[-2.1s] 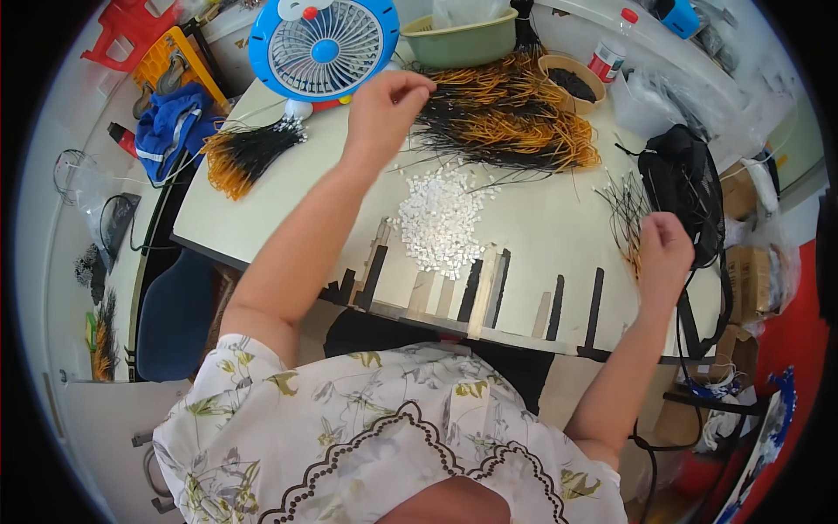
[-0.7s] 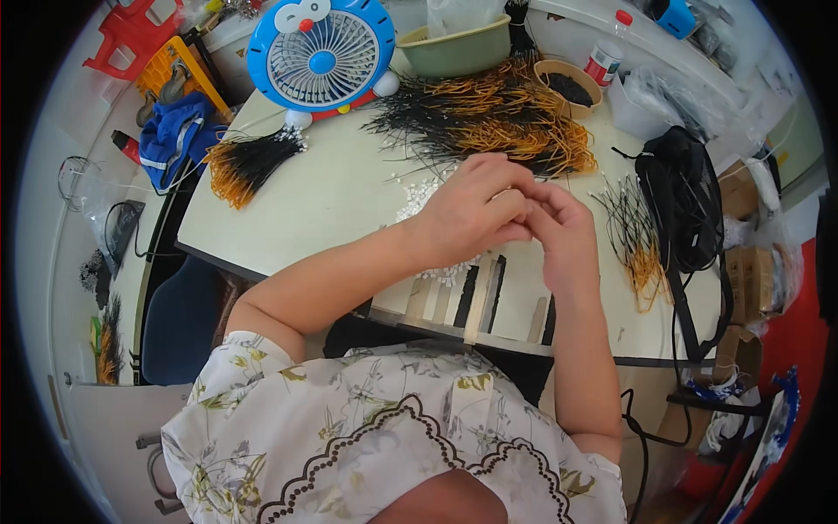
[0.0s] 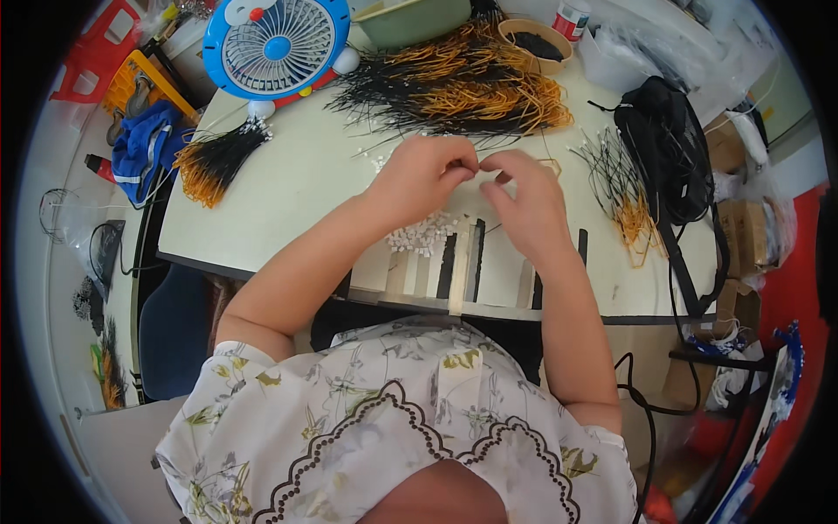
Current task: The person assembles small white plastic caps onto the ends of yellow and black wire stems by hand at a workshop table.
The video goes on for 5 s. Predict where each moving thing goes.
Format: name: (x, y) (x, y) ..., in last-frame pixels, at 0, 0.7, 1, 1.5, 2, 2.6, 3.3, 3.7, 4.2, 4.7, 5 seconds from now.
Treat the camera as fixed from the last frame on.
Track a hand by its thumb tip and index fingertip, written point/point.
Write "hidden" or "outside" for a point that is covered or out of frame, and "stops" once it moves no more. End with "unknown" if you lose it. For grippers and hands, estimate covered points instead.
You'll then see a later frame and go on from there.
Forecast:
yellow and black wire stem: (553, 165) (566, 191) (568, 196) (581, 200) (575, 197) (569, 194) (568, 192) (523, 212) (572, 196) (523, 217) (490, 212)
small white plastic cap: hidden hidden hidden hidden (466, 180) (471, 185) (474, 193) (469, 204) (476, 210) (460, 194) (464, 199)
left hand: (465, 179)/(470, 172) (443, 200)/(448, 194) (457, 193)/(458, 191) (458, 216)/(451, 211) (463, 176)/(466, 175) (464, 183)/(473, 179) (471, 193)/(474, 188) (462, 204)/(467, 202) (465, 208)/(470, 207) (457, 192)/(460, 190) (457, 201)/(462, 199)
right hand: (494, 191)/(490, 167) (483, 206)/(485, 204) (482, 205)/(483, 199) (493, 201)/(495, 196) (494, 196)/(495, 189) (489, 193)/(496, 193) (485, 197)/(489, 198) (516, 179)/(521, 169) (483, 164)/(486, 162) (513, 172)/(516, 163) (489, 173)/(493, 171)

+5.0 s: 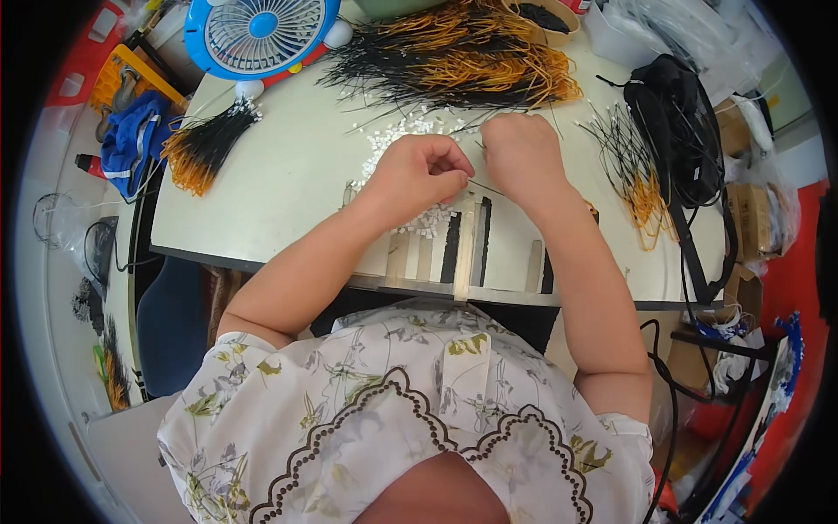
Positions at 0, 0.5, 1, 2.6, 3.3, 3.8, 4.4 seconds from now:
yellow and black wire stem: (495, 191) (518, 202) (508, 175) (506, 177) (501, 175) (501, 176) (488, 168)
small white plastic cap: (467, 178) (460, 157) (459, 156) (465, 159) (464, 165) (465, 162) (462, 157)
left hand: (460, 180)/(465, 178) (454, 154)/(459, 152) (453, 149)/(456, 149) (458, 154)/(463, 153) (459, 159)/(462, 158) (455, 156)/(462, 156) (453, 149)/(454, 145)
right hand: (493, 150)/(498, 147) (494, 154)/(493, 153) (490, 166)/(497, 165) (487, 169)/(493, 167) (489, 169)/(494, 167) (486, 170)/(492, 170) (487, 172)/(486, 163)

